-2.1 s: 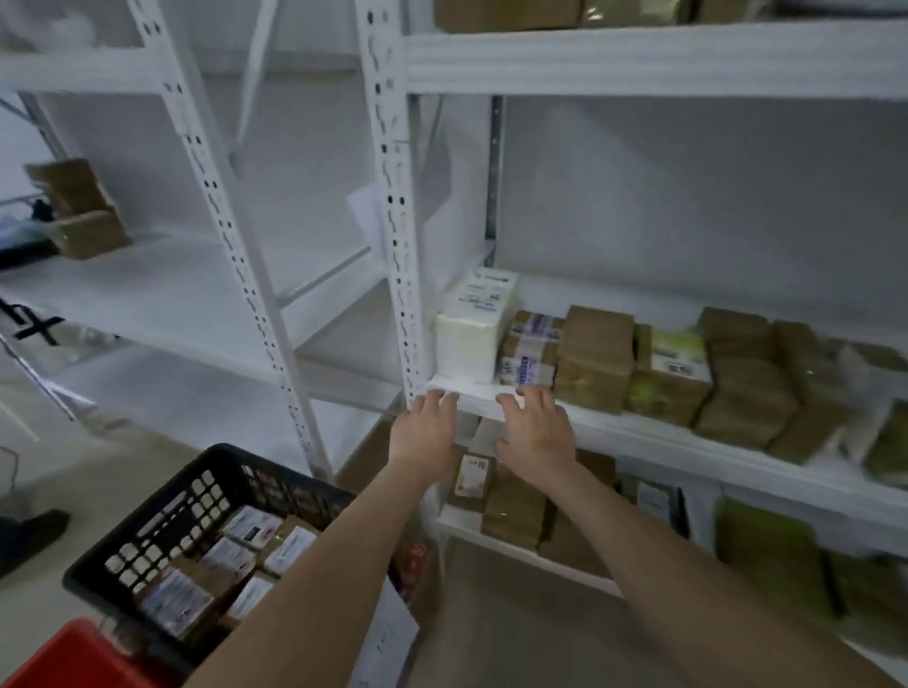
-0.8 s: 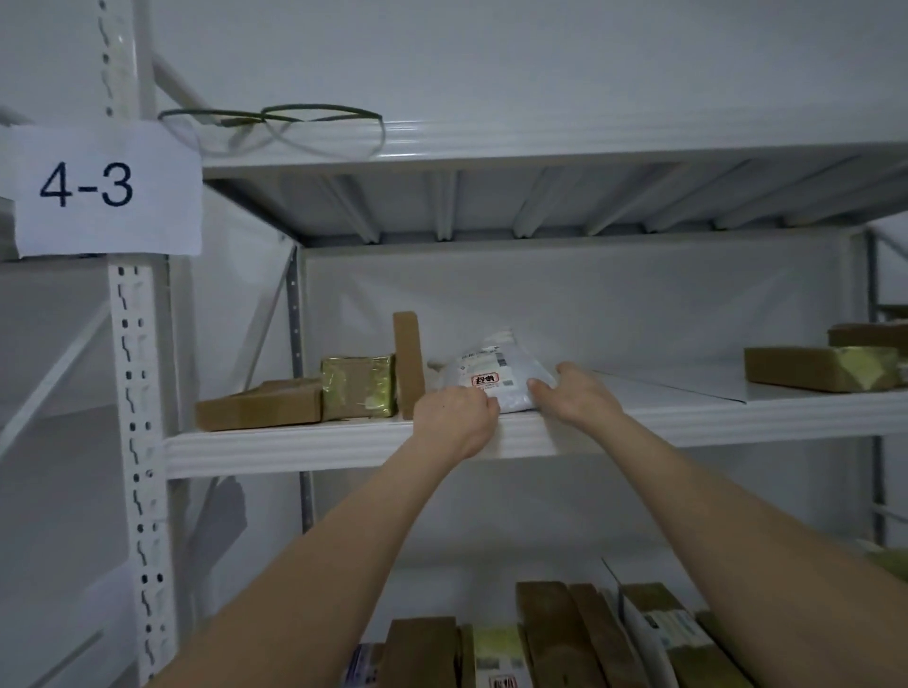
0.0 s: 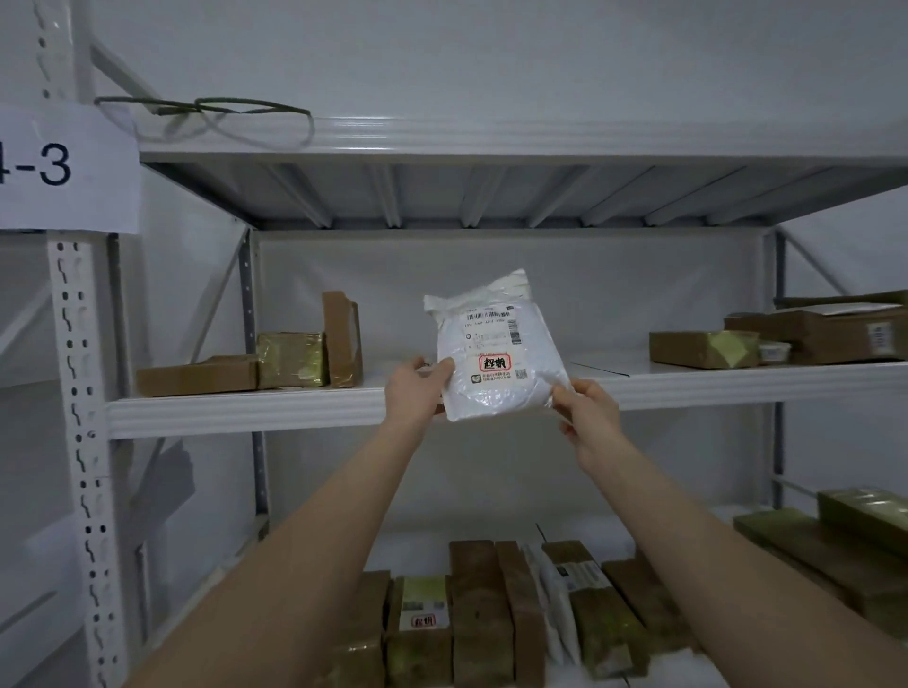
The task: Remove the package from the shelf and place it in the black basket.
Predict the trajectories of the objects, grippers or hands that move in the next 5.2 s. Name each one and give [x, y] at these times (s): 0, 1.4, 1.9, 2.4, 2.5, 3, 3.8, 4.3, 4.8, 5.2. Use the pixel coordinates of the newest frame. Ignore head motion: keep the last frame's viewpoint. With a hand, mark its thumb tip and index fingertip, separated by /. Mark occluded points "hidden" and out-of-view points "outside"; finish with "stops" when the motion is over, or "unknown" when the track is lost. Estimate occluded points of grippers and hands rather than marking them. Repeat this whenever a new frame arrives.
large white plastic mailer: [494, 348] outside outside outside outside outside outside stops
left hand: [447, 361]/[417, 358] outside outside outside outside outside outside outside outside/[259, 644] [334, 482]/[344, 442]
right hand: [552, 398]/[557, 386] outside outside outside outside outside outside outside outside/[305, 639] [392, 487]/[398, 446]

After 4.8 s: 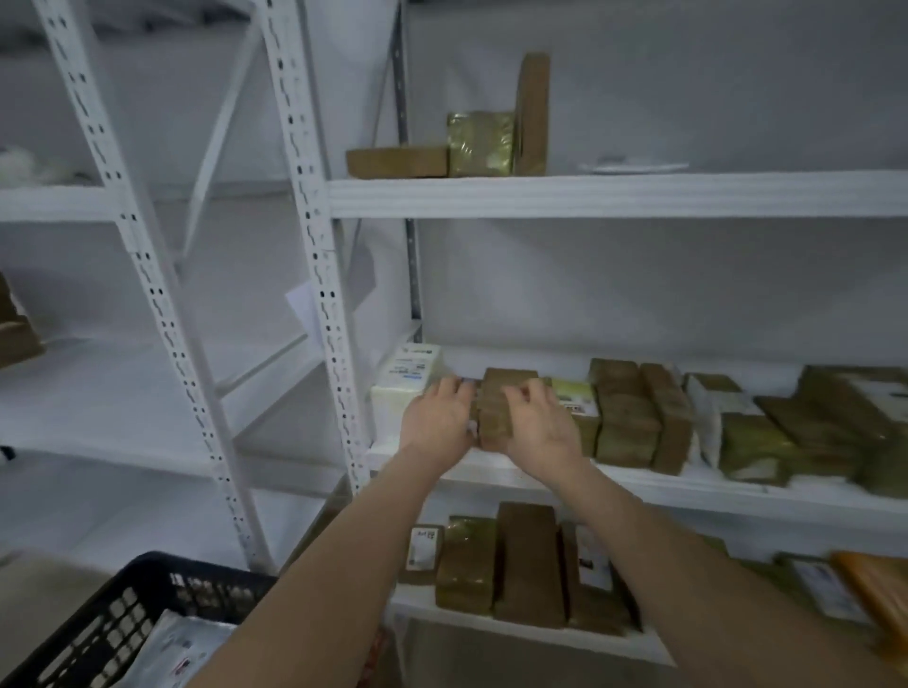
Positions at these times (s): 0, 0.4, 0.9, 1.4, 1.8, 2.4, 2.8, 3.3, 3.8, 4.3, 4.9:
small flat white mailer: [634, 166] [634, 166] [628, 153] [657, 156] [697, 192] [635, 375] [558, 449] [418, 539] [219, 618] [215, 666] [222, 651]
left hand: [467, 426]/[468, 383] [553, 251]/[561, 214] [599, 147]/[608, 127] [633, 131]/[619, 139] [663, 196]/[651, 198] [601, 382]/[588, 378] [521, 462]/[516, 457] [387, 555]/[382, 561] [187, 645]/[180, 652] [193, 678]/outside outside/[201, 674]
right hand: [496, 430]/[503, 386] [607, 263]/[614, 224] [644, 146]/[665, 130] [688, 172]/[684, 171] [733, 250]/[736, 251] [662, 395]/[676, 385] [575, 465]/[589, 452] [440, 550]/[445, 540] [247, 607]/[247, 596] [242, 663]/[250, 617] [254, 654]/[250, 626]

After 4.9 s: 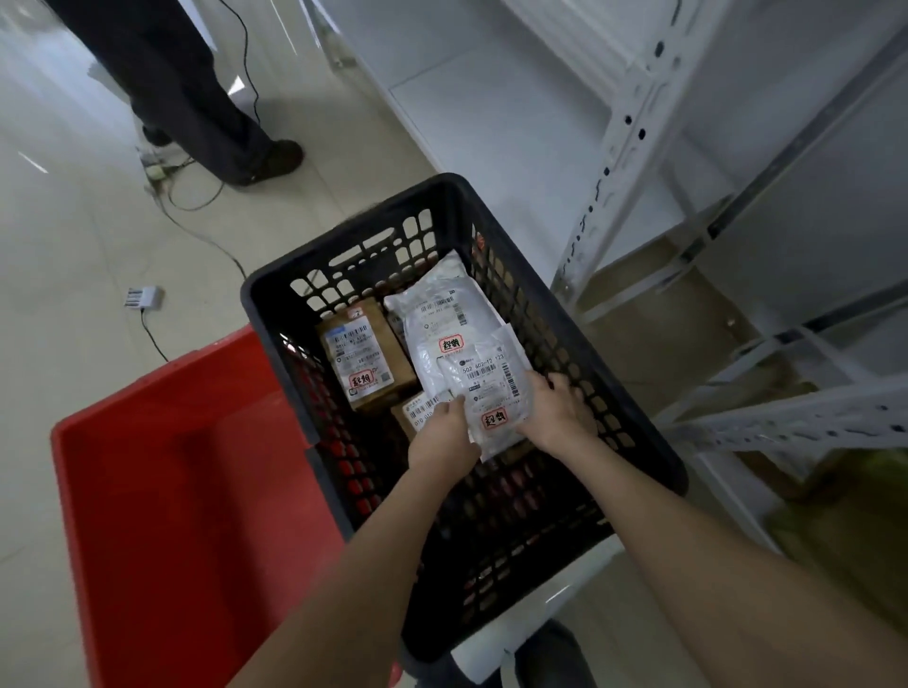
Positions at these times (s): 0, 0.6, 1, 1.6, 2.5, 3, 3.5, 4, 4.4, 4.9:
left hand: [471, 445]/[460, 391] [598, 438]/[634, 369] unknown
right hand: [519, 418]/[527, 372] [681, 505]/[733, 423] unknown

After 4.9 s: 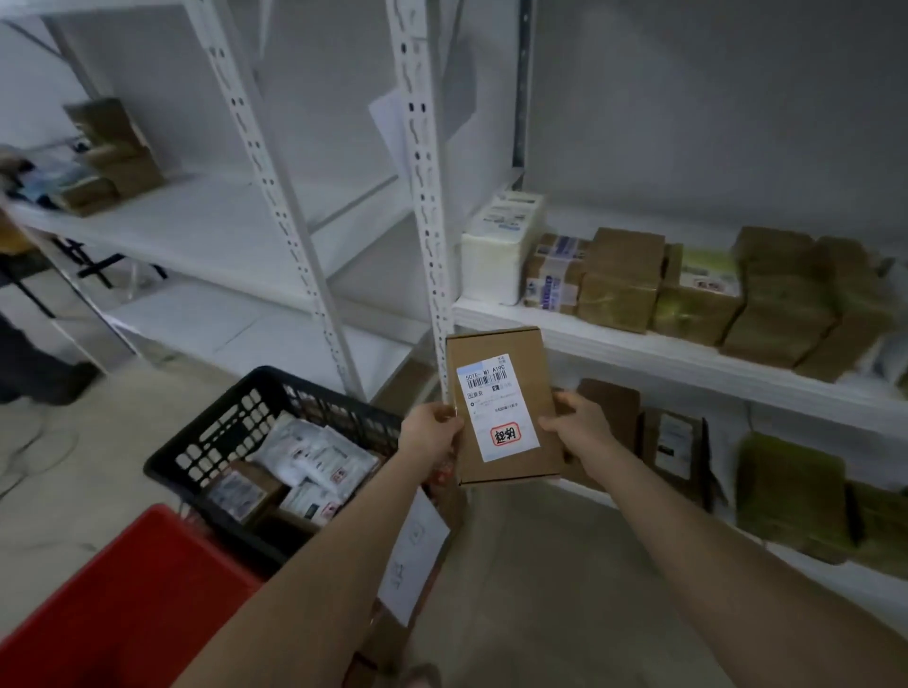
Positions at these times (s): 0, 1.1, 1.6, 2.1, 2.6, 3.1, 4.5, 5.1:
flat cardboard box with red-stamped label: [502, 406] [275, 502] [277, 516] [276, 508] stops
left hand: [459, 419]/[455, 415] [273, 501]/[271, 489] [286, 514]/[287, 497] [301, 474]/[301, 451] [403, 382]/[411, 358] [601, 280]/[615, 232] outside outside
right hand: [540, 422]/[548, 395] [303, 489]/[300, 482] [313, 497]/[299, 491] [324, 455]/[326, 432] [437, 380]/[449, 354] [656, 295]/[676, 247] outside outside

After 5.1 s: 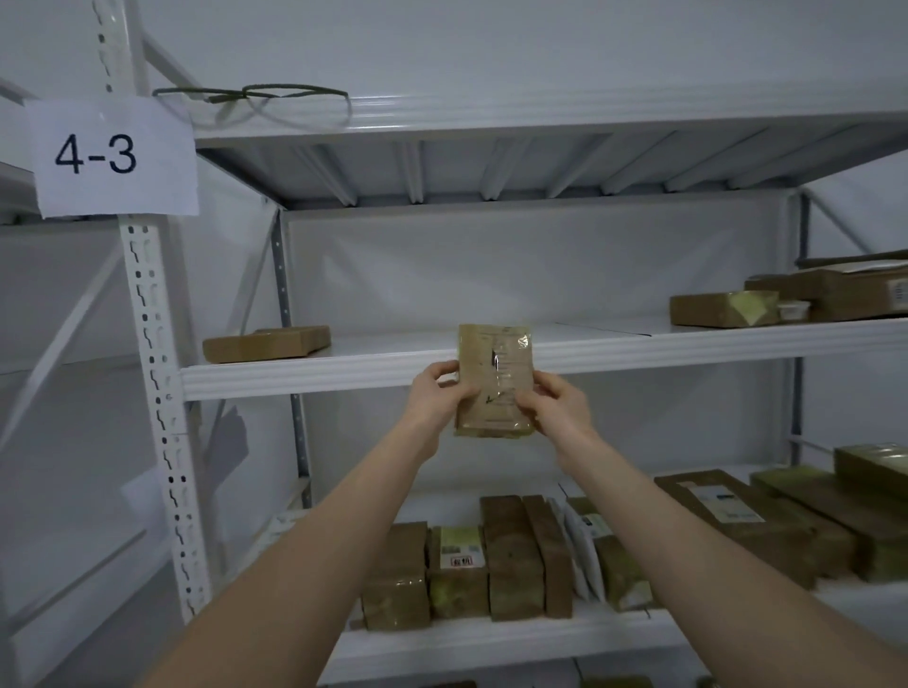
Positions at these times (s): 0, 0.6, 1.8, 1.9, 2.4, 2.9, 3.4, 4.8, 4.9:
small box wrapped in yellow tape: [495, 380] [542, 483] [507, 548] [510, 553] [520, 600] [449, 660] outside outside outside
left hand: [475, 389]/[464, 368] [509, 446]/[510, 455] [474, 533]/[458, 514] [484, 546]/[462, 521] [495, 603]/[484, 581] [427, 663]/[415, 639] outside outside outside
right hand: [518, 399]/[520, 377] [559, 512]/[563, 486] [551, 542]/[575, 546] [529, 563]/[539, 570] [539, 612]/[548, 573] [474, 661]/[476, 633] outside outside outside

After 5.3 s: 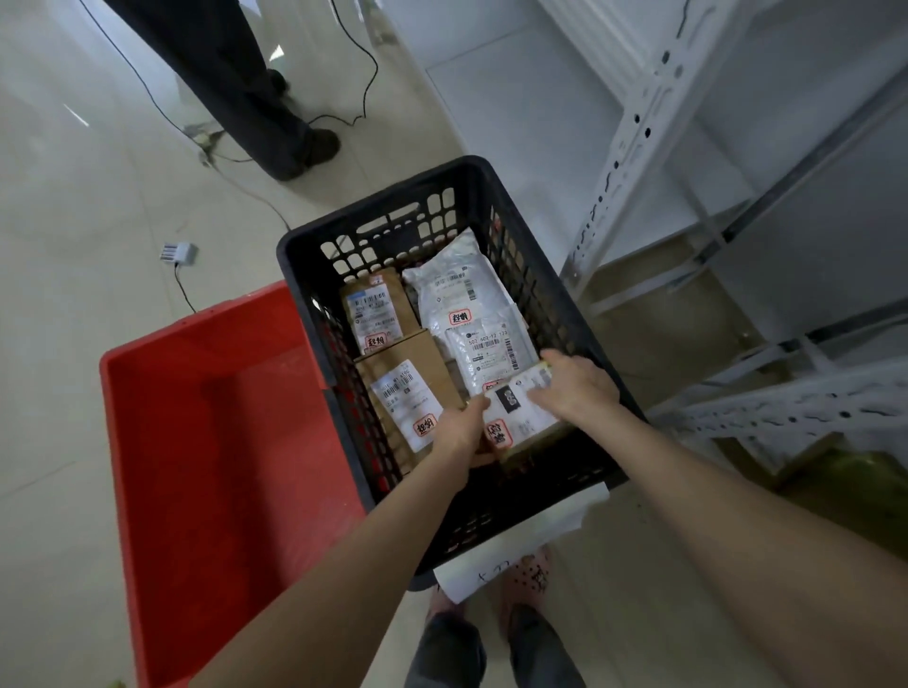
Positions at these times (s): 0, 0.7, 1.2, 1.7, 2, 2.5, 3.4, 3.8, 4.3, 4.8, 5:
small box wrapped in yellow tape: [522, 411] [537, 458] [527, 494] hidden hidden hidden hidden hidden hidden hidden hidden
left hand: [482, 402]/[486, 415] [495, 451]/[480, 400] [550, 423]/[574, 350] unknown
right hand: [530, 385]/[541, 357] [562, 425]/[549, 414] [631, 421]/[634, 399] unknown

